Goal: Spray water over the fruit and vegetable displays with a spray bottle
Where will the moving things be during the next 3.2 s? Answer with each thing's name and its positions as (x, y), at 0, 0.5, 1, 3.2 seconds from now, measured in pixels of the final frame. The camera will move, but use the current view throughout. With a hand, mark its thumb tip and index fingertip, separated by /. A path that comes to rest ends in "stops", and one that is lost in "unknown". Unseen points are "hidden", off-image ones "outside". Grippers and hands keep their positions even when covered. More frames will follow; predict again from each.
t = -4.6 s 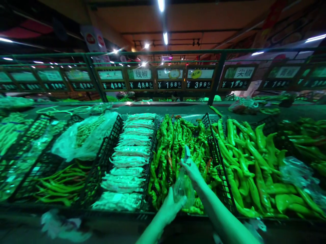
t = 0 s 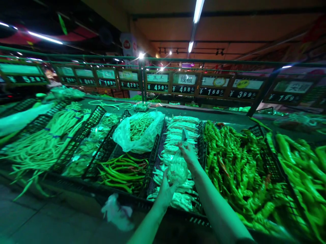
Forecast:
clear plastic spray bottle: (178, 165) (205, 178) (171, 188) outside
left hand: (178, 177)/(170, 165) (205, 195)/(197, 176) (170, 202)/(165, 188) outside
right hand: (179, 141)/(177, 143) (210, 155)/(206, 158) (169, 161)/(170, 164) (198, 228)/(196, 231)

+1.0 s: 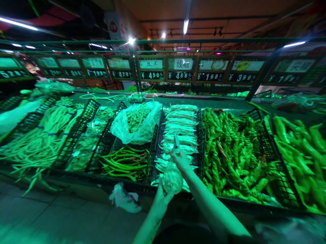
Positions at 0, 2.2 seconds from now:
clear plastic spray bottle: (173, 174) outside
left hand: (173, 186)/(167, 174) outside/(191, 242)
right hand: (169, 149)/(170, 152) (199, 205)/(197, 207)

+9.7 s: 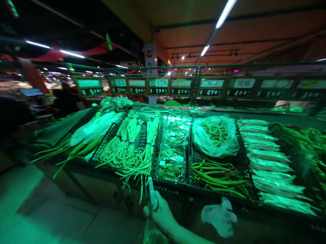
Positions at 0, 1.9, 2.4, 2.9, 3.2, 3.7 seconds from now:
clear plastic spray bottle: (153, 225) (172, 165) (160, 155) (174, 146) (178, 139) (157, 137)
left hand: (179, 189)/(175, 185) (172, 177)/(171, 165) (161, 162)/(159, 159) (172, 150)/(171, 146) (177, 144)/(175, 140) (158, 141)/(155, 140)
right hand: (143, 212)/(147, 204) (174, 147)/(176, 151) (155, 140)/(158, 144) (177, 130)/(177, 135) (181, 123)/(180, 127) (154, 120)/(156, 125)

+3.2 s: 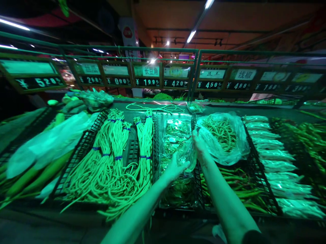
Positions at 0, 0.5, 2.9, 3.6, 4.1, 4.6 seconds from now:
clear plastic spray bottle: (188, 152) (159, 153) outside (44, 238) (98, 212) (41, 204)
left hand: (189, 162)/(180, 152) (162, 163)/(154, 155) outside outside/(62, 226) (78, 240)/(108, 201) (31, 215)/(55, 195)
right hand: (191, 131)/(187, 134) (152, 129)/(154, 133) (59, 220)/(75, 217) (48, 202)/(65, 201) unknown

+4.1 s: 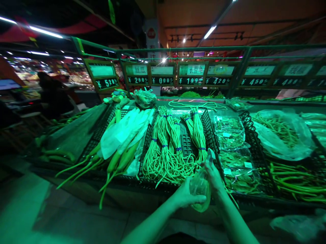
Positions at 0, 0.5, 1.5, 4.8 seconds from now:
clear plastic spray bottle: (201, 186) (156, 175) (184, 155) (106, 185)
left hand: (206, 202)/(197, 180) (159, 181)/(153, 171) (189, 159)/(182, 151) (99, 201)/(114, 176)

